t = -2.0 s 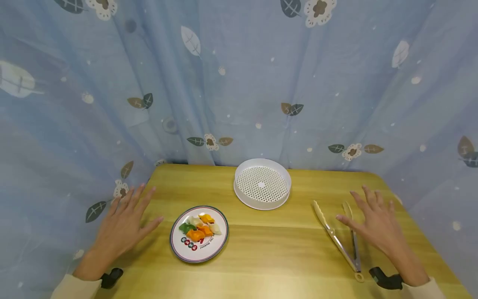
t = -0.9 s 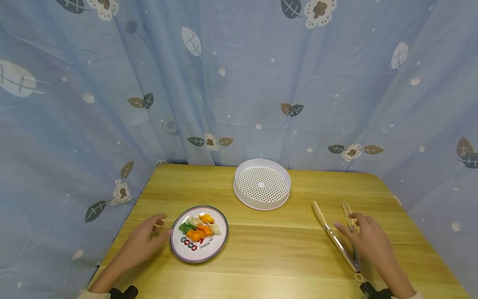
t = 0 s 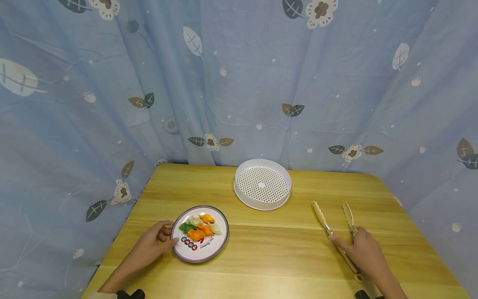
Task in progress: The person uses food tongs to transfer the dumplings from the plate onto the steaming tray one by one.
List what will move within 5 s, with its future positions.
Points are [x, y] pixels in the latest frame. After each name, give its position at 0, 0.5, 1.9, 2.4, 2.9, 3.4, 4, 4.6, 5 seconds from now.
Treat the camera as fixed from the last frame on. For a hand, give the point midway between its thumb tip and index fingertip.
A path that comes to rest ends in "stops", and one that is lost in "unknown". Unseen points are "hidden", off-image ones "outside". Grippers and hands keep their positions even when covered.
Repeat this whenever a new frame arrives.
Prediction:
metal tongs with cream tips: [343, 237] [343, 237] [343, 227] [339, 223] [330, 221] [320, 219] [308, 219] [299, 219] [291, 220]
right hand: [343, 235] [341, 243] [339, 232] [335, 226] [327, 227] [320, 221] [308, 220] [296, 221] [289, 222]

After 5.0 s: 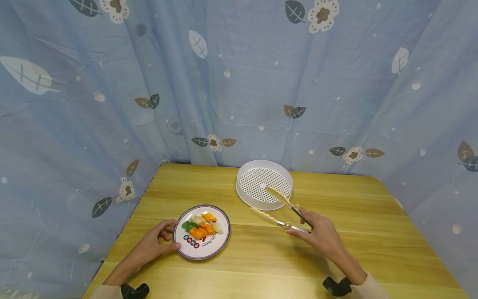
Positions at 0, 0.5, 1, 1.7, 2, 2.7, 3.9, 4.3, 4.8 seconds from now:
metal tongs with cream tips: [292, 219] [281, 221] [271, 228] [260, 235] [254, 235] [250, 233] [258, 224] [263, 216] [272, 201]
white dumpling: [218, 228] [218, 228] [218, 228] [218, 228] [218, 228] [218, 227] [220, 217] [226, 204] [239, 187]
right hand: [290, 221] [280, 224] [269, 230] [256, 238] [253, 238] [248, 235] [256, 229] [263, 217] [273, 204]

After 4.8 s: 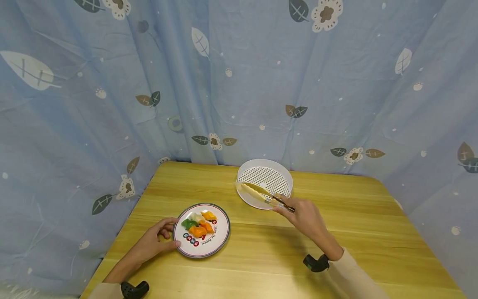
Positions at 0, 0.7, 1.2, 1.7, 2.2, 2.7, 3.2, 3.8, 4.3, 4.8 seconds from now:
metal tongs with cream tips: [272, 201] [285, 186] [287, 178] [287, 178] [287, 178] [286, 178] [278, 182] [265, 193] [254, 206] [247, 217]
white dumpling: [240, 186] [257, 171] [264, 168] stops
right hand: [273, 203] [286, 188] [288, 181] [287, 184] [288, 186] [286, 182] [277, 186] [263, 196] [251, 207] [245, 218]

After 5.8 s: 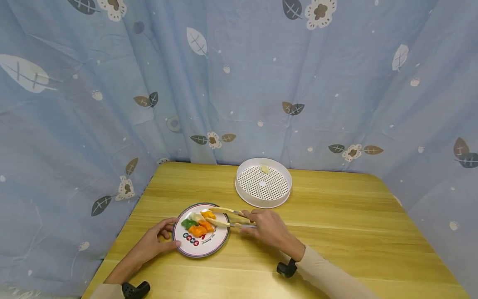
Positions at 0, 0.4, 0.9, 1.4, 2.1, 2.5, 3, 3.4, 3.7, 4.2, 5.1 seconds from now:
metal tongs with cream tips: [238, 220] [238, 219] [245, 211] [255, 201] [269, 188] [275, 182] stops
yellow dumpling: [209, 214] [209, 213] [214, 202] [225, 188] [244, 173] [251, 168] [255, 168] stops
right hand: [238, 222] [239, 221] [244, 214] [254, 203] [268, 188] [275, 184] [276, 181] [274, 180] [274, 181] [274, 181] [274, 185]

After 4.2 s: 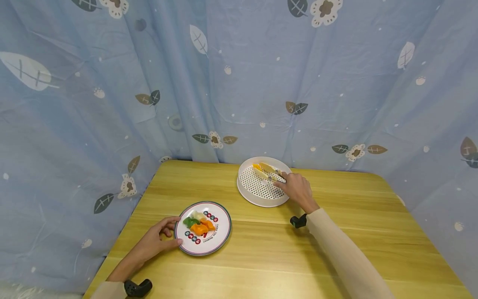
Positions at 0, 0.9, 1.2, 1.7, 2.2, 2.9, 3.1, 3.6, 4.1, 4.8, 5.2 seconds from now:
metal tongs with cream tips: [276, 177] [275, 180] [272, 184] [265, 194] [256, 206] [250, 226] [247, 230] [245, 230] [241, 230] [246, 225] [252, 218]
orange dumpling: [208, 224] [208, 224] [208, 224] [208, 224] [208, 224] [208, 224] [208, 224] [208, 224] [207, 225] [211, 216] [217, 206]
right hand: [276, 181] [276, 185] [270, 186] [263, 194] [255, 209] [247, 228] [246, 232] [243, 231] [241, 232] [245, 228] [251, 220]

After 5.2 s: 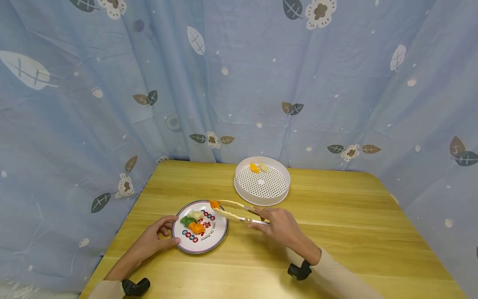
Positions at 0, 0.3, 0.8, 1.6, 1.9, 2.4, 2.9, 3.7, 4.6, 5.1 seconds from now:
metal tongs with cream tips: [249, 216] [256, 208] [264, 197] [272, 189] [274, 189] [272, 184] [269, 181] [270, 181] [264, 195] [251, 208]
orange dumpling: [214, 204] [221, 196] [232, 182] [246, 174] [248, 175] stops
right hand: [248, 219] [254, 211] [263, 200] [272, 192] [273, 190] [272, 185] [269, 183] [271, 186] [260, 196] [249, 211]

